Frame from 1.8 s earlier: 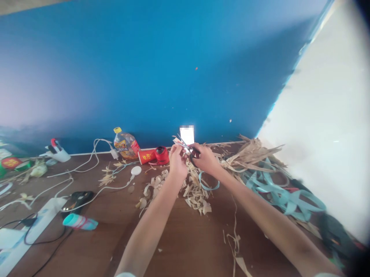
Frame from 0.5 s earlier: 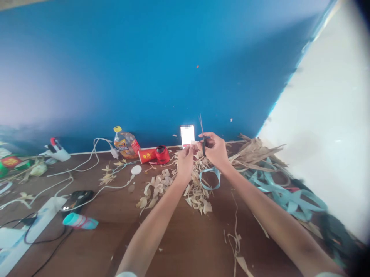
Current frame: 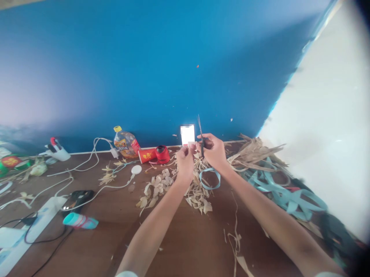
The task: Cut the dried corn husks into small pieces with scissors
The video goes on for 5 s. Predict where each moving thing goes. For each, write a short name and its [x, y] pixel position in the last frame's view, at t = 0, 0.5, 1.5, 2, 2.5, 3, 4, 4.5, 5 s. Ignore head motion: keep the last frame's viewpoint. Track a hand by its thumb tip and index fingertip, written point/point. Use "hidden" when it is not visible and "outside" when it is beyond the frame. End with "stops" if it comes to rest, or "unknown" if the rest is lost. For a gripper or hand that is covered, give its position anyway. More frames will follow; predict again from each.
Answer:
black-handled scissors: [202, 139] [198, 142] [190, 148] [191, 147] [193, 146] [195, 147] [199, 146] [199, 148] [201, 149]
small dried corn husk piece: [193, 145] [180, 142] [180, 143] [178, 140] [180, 140] [182, 140] [188, 143] [191, 145] [193, 147]
left hand: [194, 144]/[195, 152] [183, 140]/[186, 145] [182, 141]/[183, 147] [181, 140]/[183, 147] unknown
right hand: [197, 145]/[198, 138] [196, 148]/[196, 141] [196, 155]/[191, 150] [197, 154]/[192, 153] [196, 154]/[196, 152] [197, 153]/[195, 153] [201, 154]/[201, 156] [201, 156]/[199, 155] [205, 156]/[201, 156]

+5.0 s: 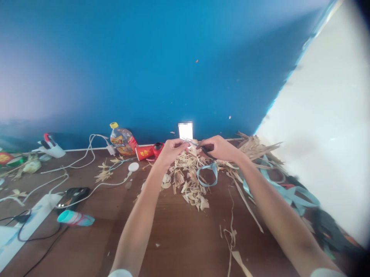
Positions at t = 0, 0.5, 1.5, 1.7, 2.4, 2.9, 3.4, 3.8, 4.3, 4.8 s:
black-handled scissors: [198, 146] [204, 149] [206, 155] [205, 155] [206, 155] [206, 155] [204, 141] [196, 140] [188, 144] [186, 146]
small dried corn husk piece: [190, 144] [191, 149] [190, 153] [190, 153] [190, 153] [190, 153] [189, 148] [181, 138] [180, 138] [178, 139]
left hand: [190, 143]/[189, 149] [192, 151]/[190, 156] [192, 156]/[193, 150] [191, 156]/[192, 144] [192, 157]/[193, 145] [192, 157]/[193, 147] [191, 148]/[189, 152] [183, 136]/[184, 141] [180, 135]/[181, 144] [177, 136]/[179, 144]
right hand: [202, 154]/[198, 153] [211, 154]/[206, 159] [214, 162]/[209, 163] [212, 161]/[207, 162] [211, 162]/[208, 164] [213, 161]/[209, 164] [210, 147]/[205, 147] [198, 147]/[195, 144] [192, 151]/[188, 147] [190, 154]/[186, 152]

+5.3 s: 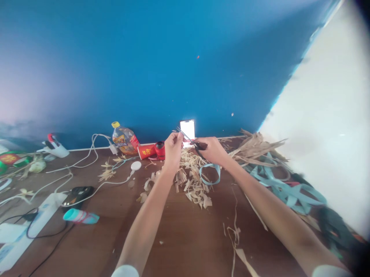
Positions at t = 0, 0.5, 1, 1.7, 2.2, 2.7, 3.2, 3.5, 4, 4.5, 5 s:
black-handled scissors: [192, 142] [196, 143] [199, 143] [204, 146] [206, 147] [206, 145] [206, 142] [204, 141] [205, 141] [207, 138] [207, 142]
small dried corn husk piece: [181, 136] [183, 136] [187, 140] [190, 144] [190, 145] [191, 145] [191, 140] stops
left hand: [182, 133]/[184, 140] [186, 134]/[185, 139] [188, 138]/[187, 142] [191, 144]/[190, 149] [192, 145]/[189, 151] [194, 146]/[191, 151] [191, 137]/[190, 142] [189, 137]/[190, 141] [190, 138]/[190, 141] stops
right hand: [195, 149]/[192, 147] [198, 149]/[197, 152] [200, 149]/[200, 152] [211, 151]/[207, 155] [211, 153]/[207, 155] unknown

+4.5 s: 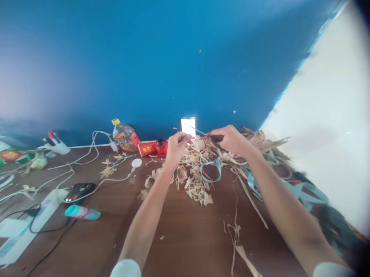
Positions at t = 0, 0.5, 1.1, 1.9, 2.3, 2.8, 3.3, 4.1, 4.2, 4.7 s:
black-handled scissors: [208, 135] [208, 140] [207, 142] [203, 134] [197, 138] [197, 138] [197, 137] [201, 132] [201, 133] [196, 140]
small dried corn husk piece: [191, 138] [192, 138] [193, 139] [184, 134] [186, 137] [189, 138] [193, 141] [195, 142] [196, 142] [190, 139]
left hand: [192, 136]/[192, 139] [193, 137]/[193, 140] [194, 138]/[193, 141] [187, 131]/[184, 135] [187, 133]/[185, 135] [190, 135]/[186, 137] [198, 142]/[196, 142] [198, 144]/[199, 148] [199, 145]/[199, 149] [192, 140]/[194, 142]
right hand: [213, 143]/[208, 142] [213, 145]/[212, 148] [212, 147]/[211, 150] [204, 141]/[202, 140] [200, 144]/[198, 142] [200, 144]/[197, 142] [201, 144]/[197, 141] [200, 140]/[197, 133] [200, 141]/[197, 134] [198, 148]/[192, 136]

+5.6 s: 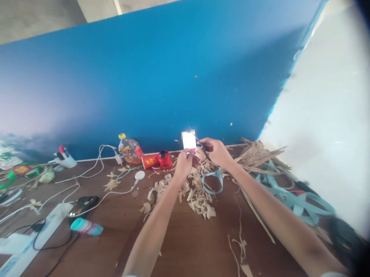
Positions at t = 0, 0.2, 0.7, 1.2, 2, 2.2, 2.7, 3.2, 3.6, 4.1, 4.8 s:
black-handled scissors: [201, 144] [200, 144] [201, 145] [206, 149] [209, 157] [209, 158] [209, 160] [208, 162] [208, 162] [209, 163] [210, 159]
small dried corn husk piece: [191, 152] [195, 152] [195, 152] [193, 154] [192, 157] [192, 158] [193, 161] stops
left hand: [194, 151]/[196, 153] [195, 151]/[197, 153] [197, 152]/[198, 154] [197, 154]/[196, 158] [193, 157]/[192, 163] [193, 159]/[191, 163] [194, 161]/[191, 166] [193, 164]/[190, 169] [194, 165]/[191, 170] [196, 168]/[191, 172] [196, 166]/[195, 168]
right hand: [200, 151]/[198, 144] [201, 152]/[197, 146] [202, 153]/[197, 147] [216, 153]/[206, 151] [217, 159]/[210, 161] [216, 161]/[211, 163] [216, 164]/[213, 167] [214, 166]/[211, 168] [215, 168]/[213, 169] [219, 165]/[218, 170] [220, 161]/[211, 161]

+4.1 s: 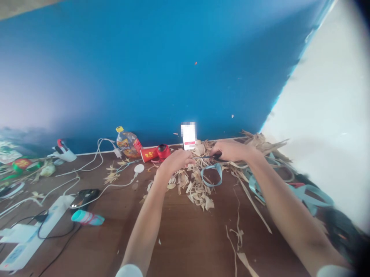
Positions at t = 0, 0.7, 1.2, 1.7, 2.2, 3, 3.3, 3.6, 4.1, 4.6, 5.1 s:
black-handled scissors: [208, 156] [209, 152] [201, 143] [205, 136] [209, 152] [208, 162] [205, 168] stops
small dried corn husk piece: [194, 158] [194, 155] [196, 152] [191, 147] [194, 160] [194, 161] [193, 161] [193, 163] [196, 164] [198, 165] [199, 167]
left hand: [194, 161]/[190, 165] [194, 159]/[193, 161] [199, 157]/[197, 158] [193, 149]/[192, 156] [200, 166]/[202, 158] [197, 162]/[196, 160] [193, 160]/[195, 163] [196, 162]/[197, 162] [197, 163]/[200, 165] [199, 164]/[201, 170] [201, 167]/[203, 171]
right hand: [218, 159]/[217, 163] [219, 155]/[210, 154] [203, 153]/[200, 149] [203, 146]/[203, 142] [205, 159]/[204, 153] [204, 167]/[204, 158] [207, 172]/[204, 169] [206, 174]/[201, 169] [209, 174]/[205, 168] stops

